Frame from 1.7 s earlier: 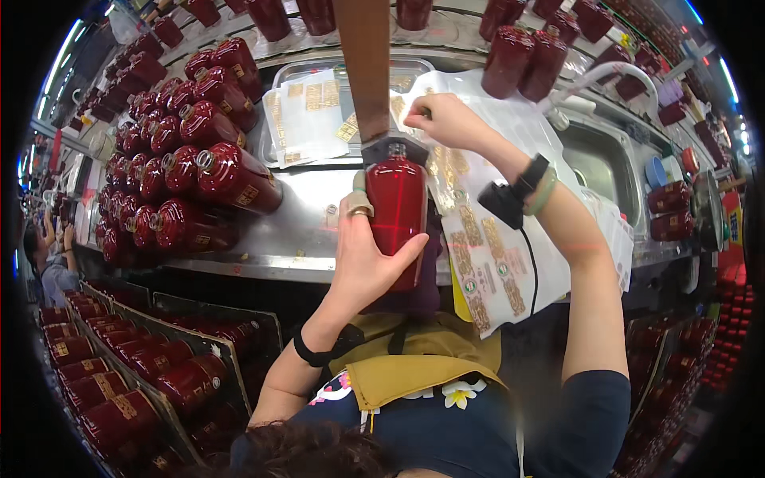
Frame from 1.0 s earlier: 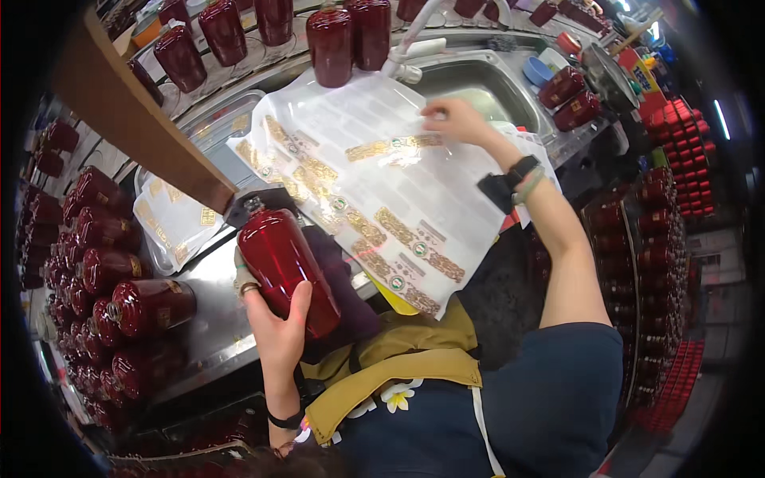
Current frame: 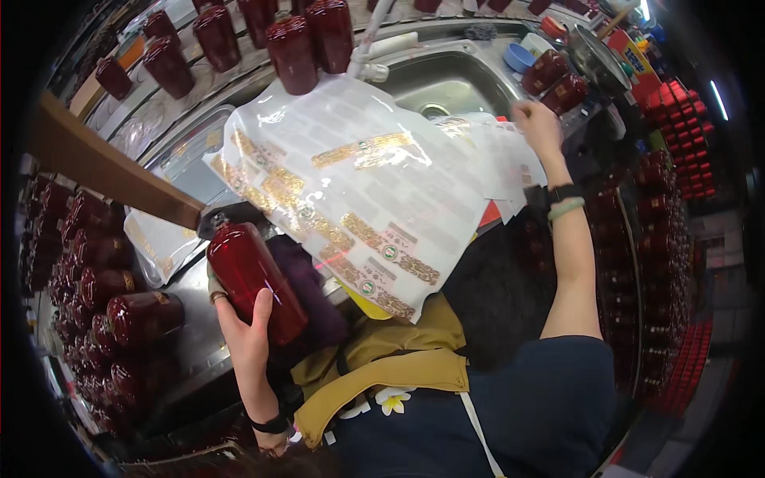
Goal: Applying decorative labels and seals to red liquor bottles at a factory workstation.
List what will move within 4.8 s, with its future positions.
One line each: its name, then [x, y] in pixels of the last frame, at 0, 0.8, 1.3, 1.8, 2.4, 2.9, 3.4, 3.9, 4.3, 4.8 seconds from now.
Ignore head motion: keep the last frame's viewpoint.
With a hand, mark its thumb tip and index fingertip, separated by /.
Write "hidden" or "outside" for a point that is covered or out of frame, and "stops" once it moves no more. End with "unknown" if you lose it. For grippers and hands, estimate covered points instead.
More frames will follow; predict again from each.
dark green squeegee card: hidden [350, 147] [275, 237] [274, 217] [277, 216] [294, 243] [296, 243] [286, 230] [286, 230] [230, 256]
gold Chinese character logo decal: [490, 176] [322, 165] [256, 274] [253, 265] [254, 265] [255, 267] [255, 267] [254, 268] [255, 268] [247, 272]
left hand: [262, 291]/[226, 265] [270, 279]/[221, 248] [244, 275]/[239, 251] [266, 278]/[233, 246] [263, 280]/[234, 247] unknown
right hand: [513, 112]/[516, 110] [340, 154]/[325, 148] [260, 261]/[255, 254] [234, 242]/[244, 220] [237, 241]/[244, 216] [254, 264]/[257, 215] [257, 264]/[258, 216] [246, 247]/[252, 218] [246, 244]/[252, 217] [241, 234]/[219, 234]

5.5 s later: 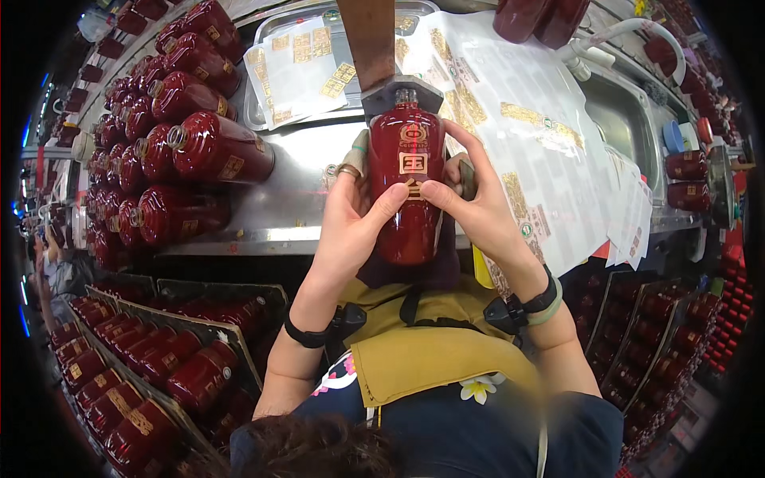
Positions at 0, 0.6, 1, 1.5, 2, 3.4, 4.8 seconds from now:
dark green squeegee card: [466, 179] [461, 162] [414, 208] [466, 170] [465, 174] hidden hidden
gold band decal with green seal: [544, 122] [544, 122] [544, 122] [544, 122] [544, 122] [544, 122] [563, 119]
left hand: [404, 185]/[374, 135] [397, 179]/[377, 136] [355, 164]/[383, 140] [403, 177]/[383, 137] [409, 183]/[383, 136] [307, 159]/[359, 113] [291, 185]/[344, 128]
right hand: [419, 189]/[441, 128] [434, 170]/[449, 118] [433, 237]/[408, 240] [416, 175]/[439, 126] [416, 183]/[438, 127] [399, 227]/[376, 224] [576, 120]/[591, 118]

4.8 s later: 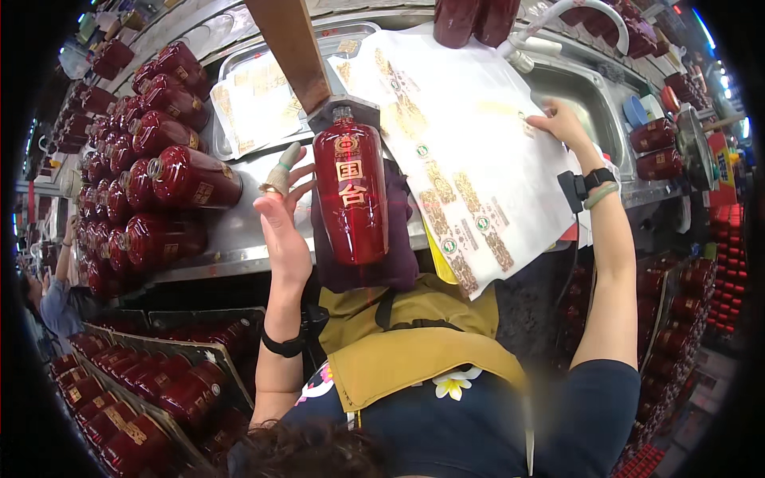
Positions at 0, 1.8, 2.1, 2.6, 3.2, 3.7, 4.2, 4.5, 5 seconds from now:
dark green squeegee card: hidden hidden hidden hidden hidden [439, 186] [392, 169] [421, 201] hidden
gold band decal with green seal: [518, 115] [363, 259] [357, 218] stops
left hand: [248, 200]/[297, 149] [336, 264]/[329, 252] [331, 221]/[322, 202] [330, 218]/[323, 199] [332, 218]/[324, 199] [335, 217]/[320, 193] [328, 214]/[319, 189] [342, 219]/[321, 175] [354, 234]/[321, 176]
right hand: [530, 114]/[547, 109] [395, 259]/[402, 249] [388, 218]/[399, 212] [390, 211]/[398, 206] [389, 212]/[399, 207] [408, 184]/[421, 171] [400, 171]/[382, 160] [374, 220]/[393, 168] [374, 225]/[388, 169]

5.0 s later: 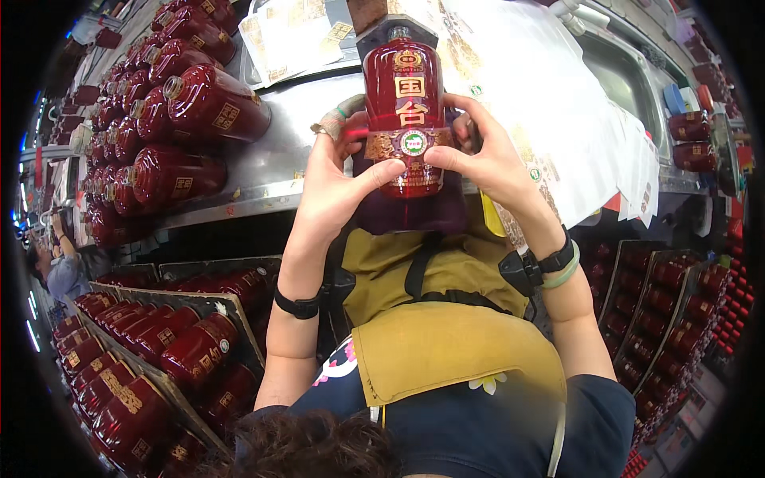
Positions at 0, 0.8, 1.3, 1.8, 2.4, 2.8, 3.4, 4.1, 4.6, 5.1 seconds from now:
dark green squeegee card: hidden hidden hidden hidden [473, 139] [473, 140] [471, 142] [479, 110] [424, 131] [484, 126]
gold Chinese character logo decal: [409, 87] [415, 89] [421, 87] [380, 91] hidden hidden hidden hidden hidden hidden
gold band decal with green seal: [412, 143] [420, 145] [424, 144] [405, 144] [406, 147] [407, 148] [398, 149] [397, 148] [389, 149] [401, 145]
left hand: [403, 163]/[364, 102] [368, 139]/[363, 127] [395, 178]/[358, 126] [419, 194]/[372, 131] [397, 190]/[375, 136] [404, 193]/[375, 134] [392, 188]/[364, 133] [427, 194]/[433, 135] [399, 182]/[362, 124] [405, 148]/[358, 102]
right hand: [425, 156]/[439, 102] [463, 136]/[474, 95] [417, 193]/[455, 90] [421, 190]/[445, 88] [428, 144]/[437, 99] [428, 147]/[437, 99] [426, 146]/[440, 97] [487, 113]/[489, 84] [452, 164]/[436, 142] [447, 127]/[458, 94]

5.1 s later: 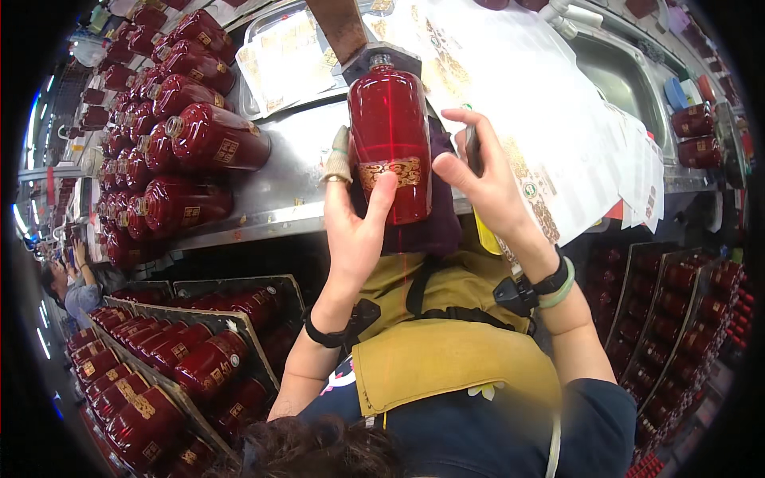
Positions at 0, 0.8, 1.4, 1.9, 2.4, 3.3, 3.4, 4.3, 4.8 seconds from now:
dark green squeegee card: [472, 149] [460, 158] [456, 192] [450, 196] [448, 165] [450, 164] [433, 178] [472, 161] [468, 163]
left hand: [395, 177]/[351, 132] [408, 170]/[364, 127] [398, 168]/[367, 130] [417, 171]/[365, 126] [386, 165]/[363, 128] [392, 166]/[366, 128] [393, 166]/[367, 129] [430, 218]/[434, 162] [392, 209]/[352, 155]
right hand: [434, 154]/[447, 118] [416, 166]/[430, 129] [455, 178]/[454, 161] [449, 180]/[448, 164] [414, 168]/[436, 144] [452, 151]/[453, 132] [438, 159]/[443, 138] [479, 141]/[481, 126] [469, 145]/[474, 133]

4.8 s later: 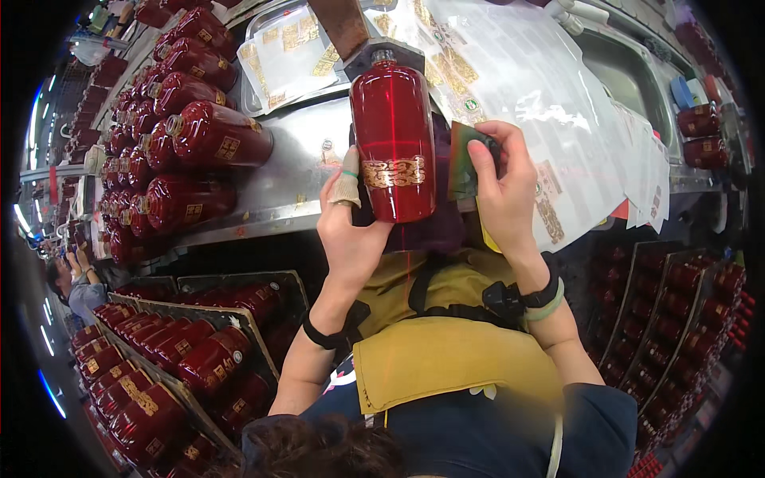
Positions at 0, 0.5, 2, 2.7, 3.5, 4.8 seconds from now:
dark green squeegee card: [471, 161] [469, 162] [426, 187] [467, 160] [469, 179] [461, 167]
left hand: [394, 207]/[354, 153] [408, 212]/[353, 143] [402, 209]/[354, 135] [413, 164]/[364, 120] [382, 175]/[355, 116] [382, 173]/[347, 132]
right hand: [471, 143]/[477, 131] [474, 143]/[475, 128] [441, 232]/[420, 220] [424, 162]/[444, 147] [415, 225]/[452, 169] [423, 163]/[444, 167]

